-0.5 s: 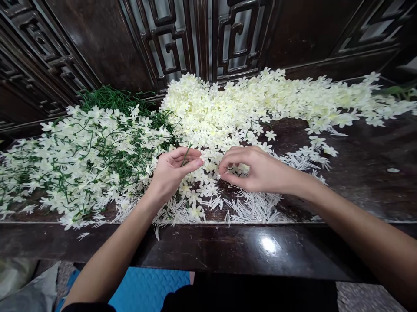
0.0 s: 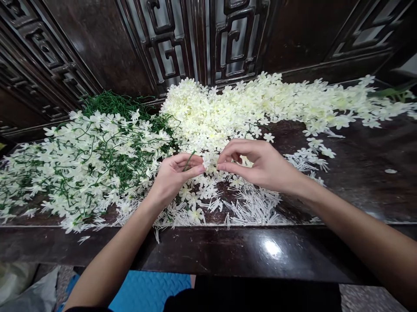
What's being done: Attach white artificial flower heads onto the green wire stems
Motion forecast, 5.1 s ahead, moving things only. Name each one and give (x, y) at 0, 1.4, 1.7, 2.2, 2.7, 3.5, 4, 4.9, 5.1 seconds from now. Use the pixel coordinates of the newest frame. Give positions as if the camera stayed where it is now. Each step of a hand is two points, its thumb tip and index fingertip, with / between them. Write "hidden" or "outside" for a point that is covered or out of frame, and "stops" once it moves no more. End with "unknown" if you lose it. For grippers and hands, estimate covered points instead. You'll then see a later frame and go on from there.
green wire stem: (188, 161) (191, 162) (193, 164) (192, 165) (193, 163) (199, 156) (201, 161) (208, 170) (208, 171)
white flower head: (206, 166) (211, 167) (211, 168) (212, 165) (217, 164) (215, 164) (218, 161) (213, 169) (213, 169)
left hand: (207, 169)/(205, 162) (210, 169)/(210, 164) (211, 171)/(211, 167) (211, 173)/(209, 165) (194, 152)/(201, 153) (209, 166)/(204, 148) (201, 164)/(210, 159) (210, 170)/(217, 178) (212, 171)/(217, 181)
right hand: (219, 169)/(219, 169) (216, 172)/(212, 168) (215, 172)/(214, 168) (211, 179)/(206, 167) (214, 167)/(217, 167) (215, 170)/(215, 167) (221, 163)/(220, 163) (219, 170)/(213, 173) (218, 172)/(213, 176)

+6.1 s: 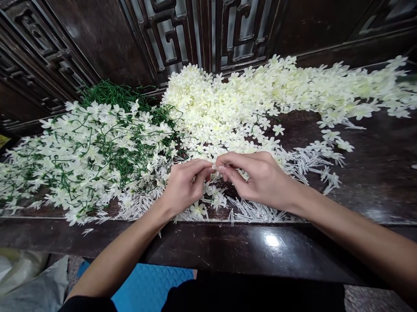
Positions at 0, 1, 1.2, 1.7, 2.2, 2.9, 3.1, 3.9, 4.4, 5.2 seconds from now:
green wire stem: (210, 170) (147, 130) (145, 128) (141, 124) hidden hidden hidden hidden hidden hidden
white flower head: (216, 168) (139, 117) hidden hidden hidden hidden hidden hidden hidden hidden
left hand: (212, 170)/(223, 173) (148, 128)/(145, 111) (138, 125)/(86, 91) (146, 126)/(125, 114) (132, 122)/(87, 93) (180, 162)/(197, 145) (186, 155)/(197, 144) (184, 161)/(196, 152) (201, 168)/(209, 159) (207, 163)/(209, 157)
right hand: (221, 171)/(214, 175) (237, 131)/(236, 128) (231, 138)/(233, 137) (226, 148)/(226, 148) (225, 153)/(222, 155) (224, 159)/(220, 161) (223, 162)/(219, 163) (226, 160)/(215, 161) (226, 167)/(216, 167) (223, 167)/(221, 171)

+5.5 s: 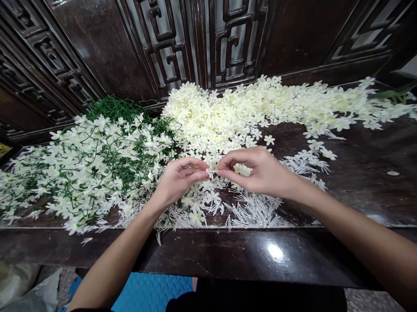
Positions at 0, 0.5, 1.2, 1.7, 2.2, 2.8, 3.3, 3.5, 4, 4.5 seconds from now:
white flower head: (210, 172) (213, 173) (211, 171) (213, 173) (211, 172) (213, 169) (219, 163) stops
left hand: (208, 175)/(210, 170) (209, 176)/(215, 171) (209, 177)/(216, 169) (211, 179)/(219, 174) (209, 175)/(216, 171) (206, 173)/(210, 164) (190, 177)/(199, 178) (188, 175)/(196, 179) (185, 175)/(192, 178) (186, 158)/(191, 150)
right hand: (221, 175)/(217, 178) (219, 174)/(215, 177) (220, 173)/(217, 175) (220, 176)/(216, 177) (216, 174)/(215, 175) (213, 176)/(211, 177) (216, 166)/(218, 171) (216, 165)/(218, 169) (217, 165)/(218, 168) (223, 162)/(216, 161)

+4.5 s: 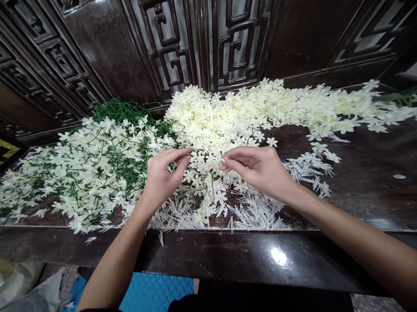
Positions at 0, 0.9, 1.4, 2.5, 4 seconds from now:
white flower head: (223, 162) (225, 160) (221, 166) (220, 172) (215, 177)
green wire stem: (207, 178) (212, 173) (216, 180) (216, 181) (216, 186)
left hand: (189, 159)/(194, 151) (207, 169)/(215, 164) (219, 177)/(221, 171) (215, 175)/(218, 182) (213, 180)/(220, 186)
right hand: (226, 163)/(219, 162) (224, 166)/(225, 169) (221, 171)/(221, 174) (223, 176)/(216, 179) (225, 178)/(214, 179)

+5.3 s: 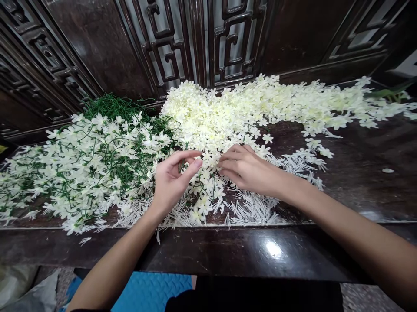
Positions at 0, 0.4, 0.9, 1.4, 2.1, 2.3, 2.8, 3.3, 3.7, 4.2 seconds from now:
green wire stem: (197, 173) (199, 172) (206, 181) (192, 167) (192, 168) (193, 169) (195, 171) (202, 177) (206, 180) (208, 181)
white flower head: hidden (219, 159) (215, 170) (198, 159) (199, 159) (200, 160) (202, 159) (206, 163) (213, 166) (212, 167)
left hand: (202, 162)/(204, 154) (205, 166)/(207, 156) (214, 173)/(218, 169) (200, 159)/(201, 156) (199, 159)/(200, 156) (200, 161)/(200, 156) (201, 162)/(202, 158) (204, 165)/(204, 161) (209, 170)/(214, 166) (211, 171)/(215, 165)
right hand: (220, 175)/(217, 176) (227, 161)/(216, 161) (218, 170)/(224, 164) (220, 209)/(224, 212) (232, 181)/(229, 183) (227, 178)/(220, 179) (221, 180)/(223, 176) (221, 165)/(220, 161) (220, 171)/(213, 173) (219, 170)/(211, 171)

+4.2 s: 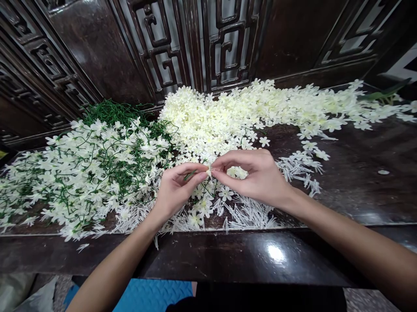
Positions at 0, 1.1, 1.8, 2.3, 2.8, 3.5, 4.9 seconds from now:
green wire stem: (205, 185) (203, 185) (203, 181) (198, 173) (199, 170) (203, 170) (209, 174)
white flower head: (209, 172) (208, 172) (215, 166) (213, 172) (214, 166) (217, 162) (216, 172)
left hand: (208, 175)/(211, 169) (207, 174)/(210, 169) (198, 165)/(203, 158) (187, 159)/(191, 153) (204, 172)/(203, 162) (199, 173)/(209, 164) (207, 180)/(211, 183)
right hand: (216, 174)/(208, 175) (216, 176)/(210, 183) (212, 174)/(211, 175) (211, 178)/(209, 181) (210, 174)/(207, 174) (215, 169)/(210, 167) (216, 175)/(210, 183)

